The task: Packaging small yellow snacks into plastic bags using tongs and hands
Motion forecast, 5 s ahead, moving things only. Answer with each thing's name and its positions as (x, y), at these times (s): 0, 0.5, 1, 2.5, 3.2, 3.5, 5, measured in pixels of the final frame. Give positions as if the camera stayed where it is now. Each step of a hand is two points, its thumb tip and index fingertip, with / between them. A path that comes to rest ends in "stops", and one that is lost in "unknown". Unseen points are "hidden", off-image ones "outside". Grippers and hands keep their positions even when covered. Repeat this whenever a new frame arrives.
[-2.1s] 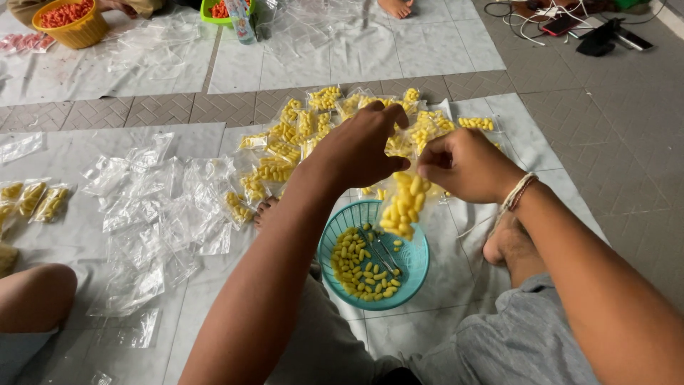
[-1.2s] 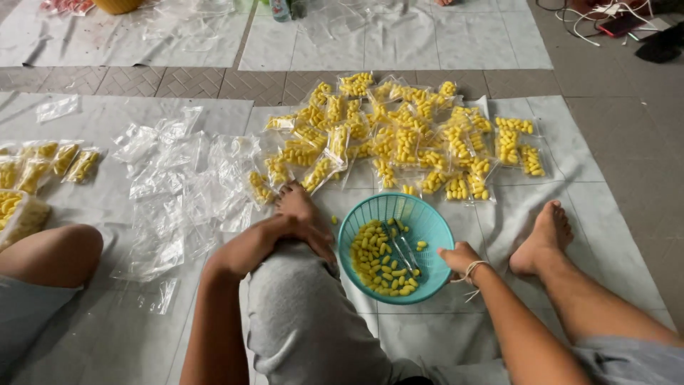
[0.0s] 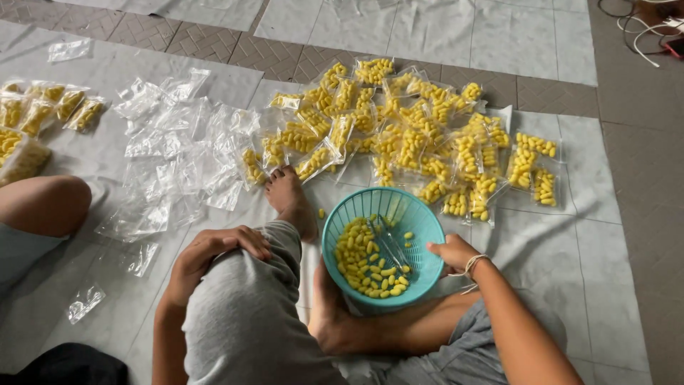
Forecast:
small clear plastic bag: hidden hidden hidden hidden hidden (219, 167) (363, 210)
left hand: (233, 238)/(263, 258) (238, 240)/(263, 251) (250, 304)/(256, 250) (306, 341)/(260, 294) (244, 180)/(228, 149) (238, 178)/(226, 170) (360, 223)/(380, 204)
right hand: (425, 244)/(433, 252) (419, 247)/(436, 246) (423, 324)/(446, 304) (458, 279)/(465, 266) (465, 286)/(488, 267) (476, 301)/(502, 288) (386, 220)/(396, 201)

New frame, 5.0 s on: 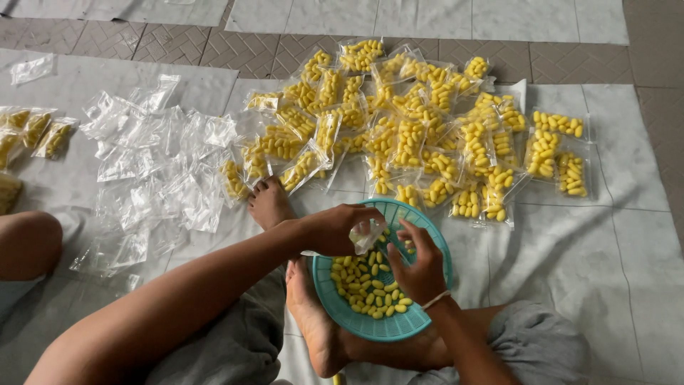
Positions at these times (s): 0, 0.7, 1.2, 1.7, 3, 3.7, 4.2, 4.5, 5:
metal tongs: (397, 263) (397, 263) (397, 263) (397, 263) (429, 246) (409, 253) (436, 265) (406, 264) (412, 259)
small clear plastic bag: (363, 236) (392, 231) (387, 236) (397, 250) (368, 247) (381, 253) (370, 233) (372, 241) (370, 242)
left hand: (361, 253)/(383, 226) (376, 219)/(379, 217) (369, 253)/(401, 190) (401, 265)/(406, 222) (380, 270)/(379, 227) (389, 269)/(389, 243) (370, 249)/(387, 222) (360, 262)/(392, 231) (354, 259)/(387, 227)
right hand: (392, 244)/(401, 221) (420, 235)/(418, 239) (407, 242)/(406, 244) (414, 243)/(402, 239) (440, 258)/(439, 237) (407, 264)/(414, 239) (448, 278)/(452, 257) (399, 273)/(395, 254) (401, 269)/(401, 252)

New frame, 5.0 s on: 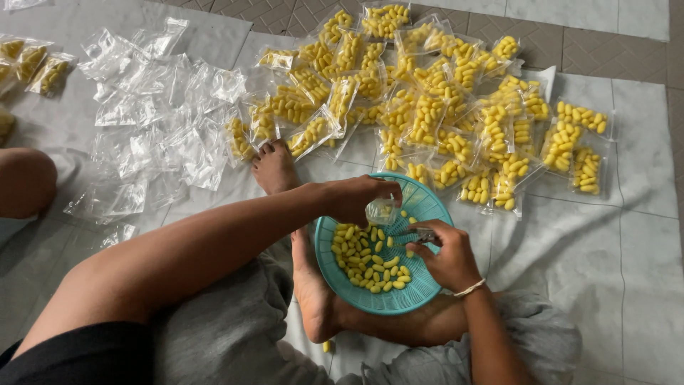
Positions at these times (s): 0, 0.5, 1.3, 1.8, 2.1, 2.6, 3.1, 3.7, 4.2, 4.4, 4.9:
metal tongs: (419, 235) (451, 226) (430, 242) (438, 233) (457, 228) (433, 233) (417, 234) (449, 223) (410, 229) (444, 217) (438, 224)
left hand: (361, 229)/(398, 200) (364, 239)/(391, 212) (359, 238)/(388, 211) (357, 238)/(386, 210) (360, 243)/(387, 214) (359, 245)/(390, 214) (280, 158)/(277, 149) (357, 246)/(385, 217) (357, 244)/(386, 211) (356, 241)/(383, 207) (358, 247)/(384, 218)
right hand: (406, 245)/(408, 228) (473, 237)/(480, 219) (416, 252)/(421, 233) (429, 241)/(433, 224) (479, 236)/(486, 218) (433, 243)/(442, 224) (406, 241)/(414, 224) (478, 230)/(484, 215) (396, 234)/(406, 220) (451, 223)/(461, 209) (462, 235)/(469, 214)

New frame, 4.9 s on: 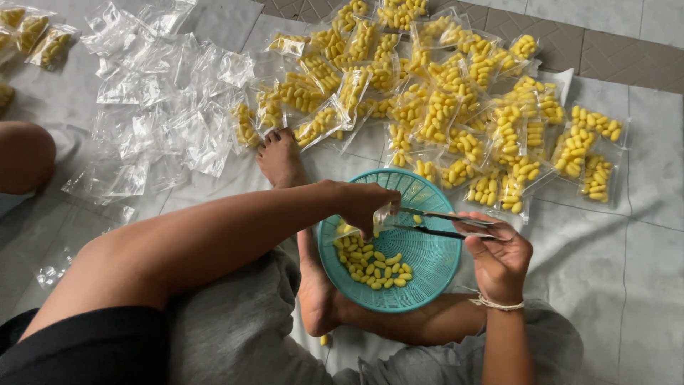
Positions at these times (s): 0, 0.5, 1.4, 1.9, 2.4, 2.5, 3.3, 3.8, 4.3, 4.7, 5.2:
metal tongs: (445, 224) (414, 248) (434, 216) (425, 221) (443, 223) (466, 220) (460, 228) (459, 217) (397, 245) (467, 225) (460, 228)
left hand: (361, 242)/(389, 215) (360, 240)/(388, 208) (361, 240)/(387, 206) (360, 239)/(385, 204) (361, 243)/(390, 211) (359, 242)/(387, 210) (357, 240)/(384, 207) (357, 245)/(386, 213) (284, 144)/(282, 136) (358, 241)/(387, 209) (359, 242)/(386, 212)
right hand: (468, 236)/(476, 215) (403, 259)/(406, 242) (428, 218)/(441, 208) (415, 227)/(423, 212) (467, 231)/(472, 211) (482, 226)/(487, 212) (476, 232)/(485, 216) (480, 224)/(484, 209) (384, 258)/(388, 241) (489, 228)/(497, 215) (473, 232)/(481, 215)

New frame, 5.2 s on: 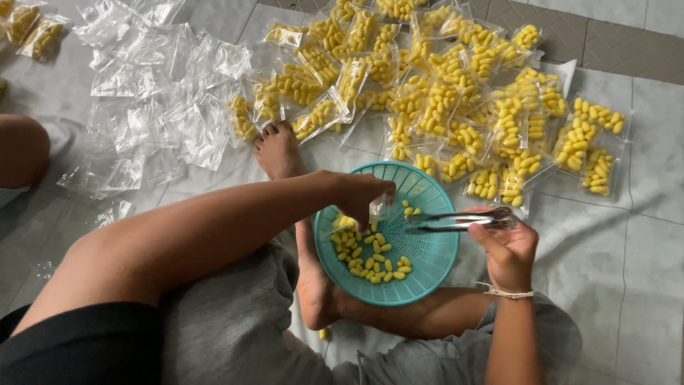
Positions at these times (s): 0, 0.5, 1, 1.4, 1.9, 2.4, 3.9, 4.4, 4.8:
metal tongs: (460, 220) (387, 237) (460, 219) (453, 229) (408, 237) (435, 219) (429, 225) (469, 220) (397, 252)
left hand: (358, 235)/(385, 205) (284, 138)/(281, 130) (331, 206)/(350, 182) (355, 237)/(386, 208) (354, 234)/(386, 201) (356, 237)/(389, 208) (366, 242)/(398, 215) (358, 227)/(394, 218) (356, 221)/(394, 211)
right hand: (472, 225)/(481, 207) (374, 251)/(378, 233) (481, 230)/(487, 213) (457, 235)/(462, 215) (400, 248)/(402, 229) (454, 232)/(461, 211) (437, 232)/(447, 215) (486, 222)/(494, 211) (383, 258)/(389, 250)

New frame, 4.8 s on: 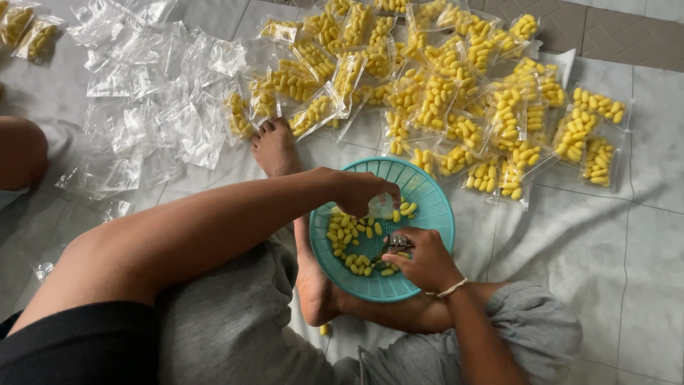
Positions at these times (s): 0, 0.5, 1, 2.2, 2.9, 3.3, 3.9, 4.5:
metal tongs: (395, 246) (453, 216) (458, 212) (406, 228) (435, 215) (431, 226) (477, 209) (451, 211)
left hand: (354, 217)/(391, 205) (355, 218)/(394, 210) (356, 221)/(395, 215) (354, 205)/(388, 201) (357, 213)/(386, 212) (358, 213)/(389, 211) (278, 136)/(277, 129) (364, 218)/(386, 210)
right hand: (381, 253)/(387, 245) (473, 223)/(478, 206) (480, 212)/(486, 203) (397, 236)/(403, 220) (449, 224)/(458, 207) (438, 230)/(446, 211) (493, 215)/(502, 204) (465, 216)/(476, 203)

